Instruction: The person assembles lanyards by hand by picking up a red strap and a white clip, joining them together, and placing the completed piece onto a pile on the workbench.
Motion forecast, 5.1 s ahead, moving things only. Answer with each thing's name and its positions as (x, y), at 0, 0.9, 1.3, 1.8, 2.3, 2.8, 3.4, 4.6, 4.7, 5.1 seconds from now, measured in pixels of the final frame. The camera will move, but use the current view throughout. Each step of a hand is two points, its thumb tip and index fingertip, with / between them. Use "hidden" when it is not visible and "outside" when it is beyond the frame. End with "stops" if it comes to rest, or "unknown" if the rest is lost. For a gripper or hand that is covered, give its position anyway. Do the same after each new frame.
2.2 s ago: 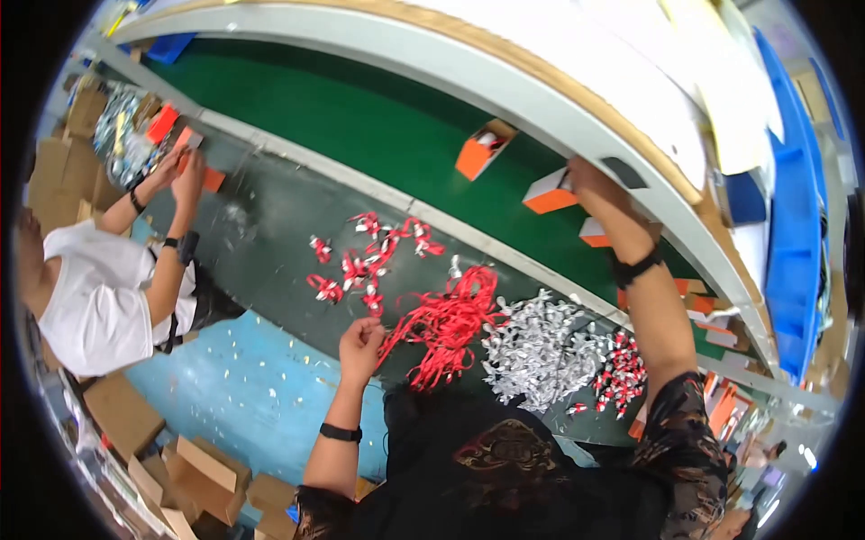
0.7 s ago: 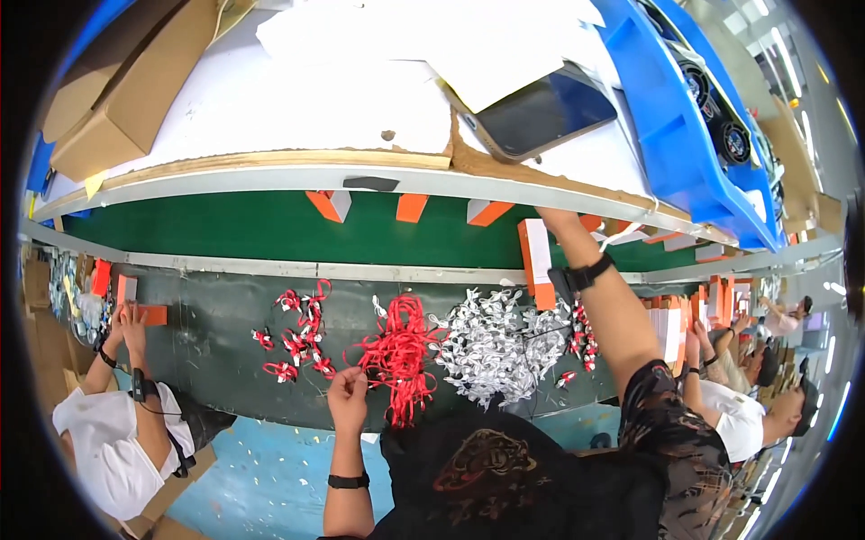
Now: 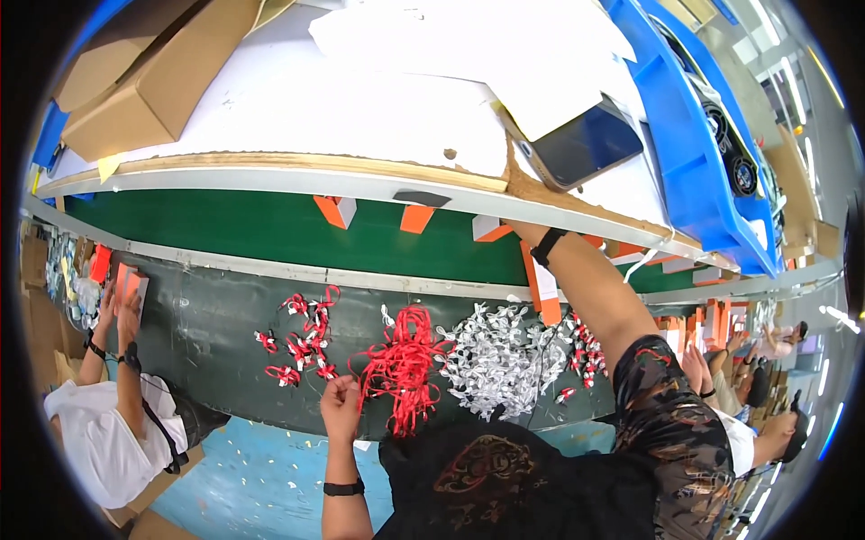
orange and white open carton: (541, 285) (541, 285) (530, 263) (525, 257) (490, 245) stops
red lanyard and white cord bundle: hidden hidden hidden hidden (328, 300) (341, 301) (403, 386) hidden hidden hidden
left hand: (353, 386)/(351, 380) (350, 399)/(347, 391) (347, 407)/(343, 402) (362, 415)/(358, 409) (334, 352)/(324, 348) (339, 304)/(330, 299) (392, 397)/(383, 384) (342, 408)/(337, 399) (328, 387)/(321, 380) (312, 308)/(298, 296)
right hand: (496, 197)/(493, 190) (510, 191)/(506, 181) (534, 287)/(552, 260) (535, 245)/(531, 237) (549, 219)/(555, 213) (551, 413)/(558, 401) (399, 404)/(384, 363) (493, 250)/(495, 220) (491, 245)/(489, 224) (483, 315)/(485, 308)

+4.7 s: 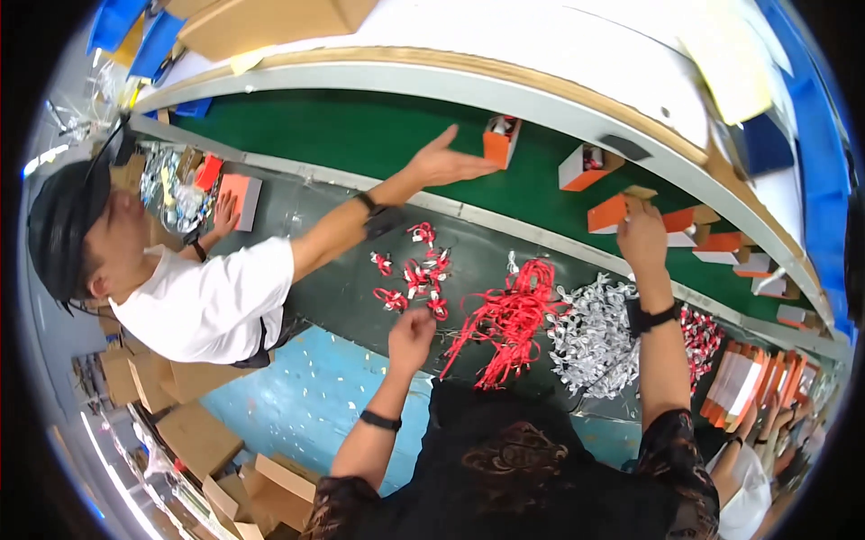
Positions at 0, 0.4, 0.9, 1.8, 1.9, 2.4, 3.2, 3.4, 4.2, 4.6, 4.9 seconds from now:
red lanyard and white cord bundle: (422, 234) (426, 236) (502, 298) hidden hidden hidden hidden hidden hidden hidden hidden
red lanyard and white cord bundle: hidden hidden hidden (436, 260) (436, 260) (436, 260) (439, 258) (445, 253) (682, 271) hidden hidden
left hand: (432, 323)/(426, 315) (432, 243)/(420, 229) (481, 296)/(479, 290) (482, 365)/(479, 349) (463, 364)/(460, 349) (446, 356)/(440, 342) (436, 259)/(431, 255) (443, 259)/(441, 247) (563, 354)/(567, 333) (495, 343)/(495, 336) (469, 334)/(469, 328)
right hand: (626, 217)/(628, 196) (606, 286)/(610, 280) (519, 317)/(520, 292) (673, 204)/(668, 204) (670, 204)/(666, 205) (655, 226)/(660, 224) (532, 335)/(535, 330) (536, 328)/(538, 318) (676, 280)/(678, 274) (698, 224)/(696, 215) (688, 234)/(684, 223)

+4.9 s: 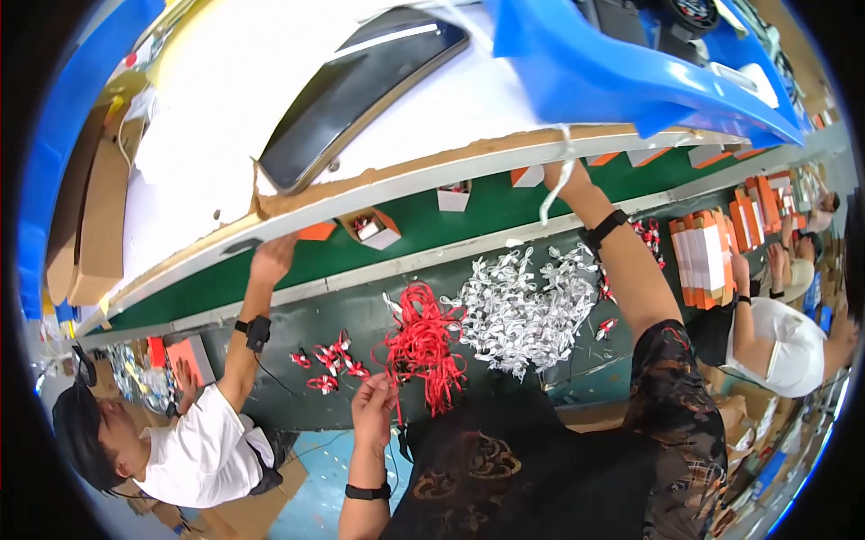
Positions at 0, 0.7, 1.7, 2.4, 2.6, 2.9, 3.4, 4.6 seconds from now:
red lanyard and white cord bundle: (323, 383) (323, 383) (442, 328) hidden hidden hidden hidden hidden
red lanyard and white cord bundle: hidden hidden (324, 388) (324, 388) (324, 388) (324, 388) (320, 391) (530, 415)
left hand: (381, 383)/(382, 376) (321, 376)/(315, 379) (458, 340)/(445, 325) (408, 423)/(397, 415) (390, 442)/(383, 437) (337, 388)/(329, 394) (330, 382)/(324, 384) (466, 372)/(471, 369)
right hand: (547, 164)/(537, 157) (548, 161)/(539, 147) (465, 346)/(456, 328) (627, 126)/(633, 122) (629, 144)/(628, 139) (573, 261)/(571, 260) (534, 343)/(534, 337) (516, 405)/(522, 394)

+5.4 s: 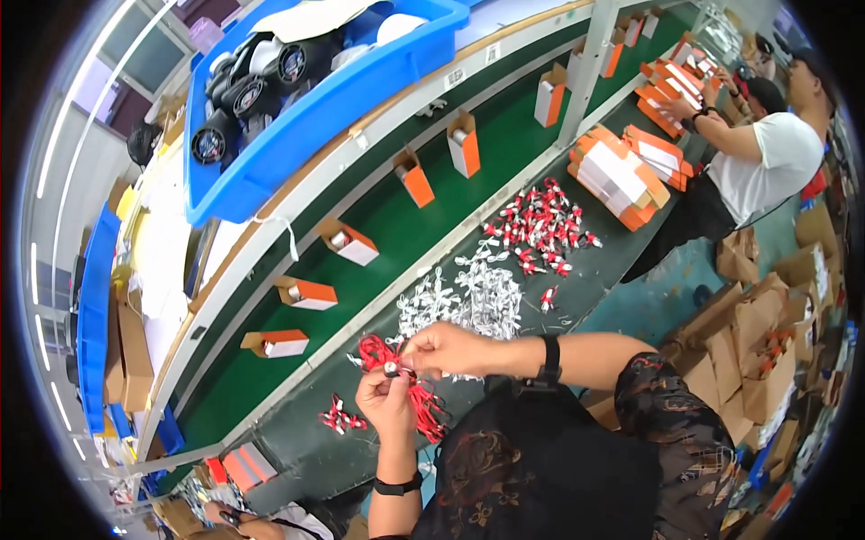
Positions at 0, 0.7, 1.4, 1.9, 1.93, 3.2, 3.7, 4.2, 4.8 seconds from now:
red lanyard and white cord bundle: (396, 371) (447, 156) hidden hidden hidden hidden hidden hidden hidden
red lanyard and white cord bundle: (357, 423) (357, 423) (357, 423) (357, 423) (357, 423) (457, 367) (482, 186) hidden hidden
left hand: (407, 373)/(399, 376) (443, 372)/(437, 363) (419, 402)/(414, 398) (395, 437)/(394, 437) (389, 438)/(389, 439) (461, 375)/(453, 368) (472, 393)/(455, 388) (463, 439)/(450, 436) (398, 439)/(392, 442)
right hand: (408, 362)/(408, 367) (450, 169)/(453, 163) (448, 139)/(451, 130) (443, 147)/(445, 137) (441, 149)/(443, 139) (469, 378)/(457, 368) (491, 181)/(487, 178) (523, 98)/(527, 99) (542, 168)/(541, 161)

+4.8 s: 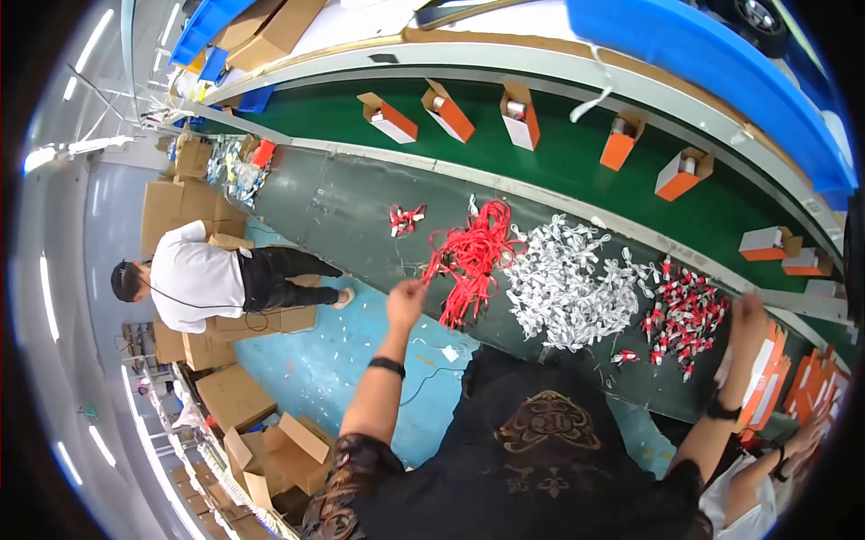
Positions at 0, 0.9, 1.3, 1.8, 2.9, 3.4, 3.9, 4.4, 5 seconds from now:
red lanyard and white cord bundle: (415, 215) (431, 201) (506, 327) (684, 324) hidden hidden hidden hidden hidden
small coiled white cord: hidden hidden hidden hidden hidden hidden hidden (586, 346) (606, 362)
left hand: (426, 290)/(419, 285) (436, 209)/(434, 205) (505, 330)/(498, 320) (567, 357)/(583, 328) (493, 355)/(490, 336) (495, 361)/(493, 345) (488, 352)/(490, 335) (452, 284)/(447, 275) (439, 227)/(438, 221)
right hand: (741, 302)/(746, 296) (615, 406)/(625, 397) (501, 343)/(503, 310) (674, 322)/(673, 317) (829, 228)/(829, 230) (803, 230)/(806, 240) (624, 346)/(630, 343) (581, 347)/(592, 346) (598, 379)/(618, 363)

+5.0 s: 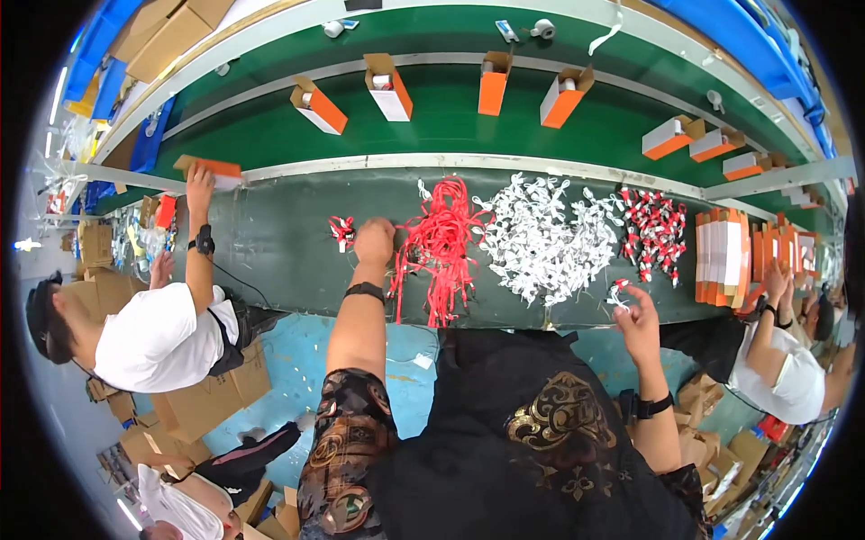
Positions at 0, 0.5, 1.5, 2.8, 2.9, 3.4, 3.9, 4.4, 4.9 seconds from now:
red lanyard strap: (397, 229) (294, 282) (556, 312) (567, 296) (559, 293) (502, 295) (462, 312) (450, 283) (420, 271)
small coiled white cord: (618, 294) (586, 266) (598, 332) (613, 269) (597, 267) (501, 285) (458, 346) (464, 275) (424, 253)
left hand: (388, 231)/(385, 225) (269, 305)/(273, 307) (536, 288)/(526, 279) (520, 291)/(519, 288) (518, 294)/(516, 288) (499, 306)/(492, 299) (457, 278)/(469, 276) (428, 286)/(426, 292) (411, 278)/(415, 281)
right hand: (619, 312)/(629, 291) (587, 271)/(582, 252) (625, 319)/(583, 332) (615, 273)/(616, 257) (599, 277)/(596, 259) (515, 315)/(509, 295) (475, 356)/(485, 345) (470, 300)/(475, 285) (438, 272)/(439, 266)

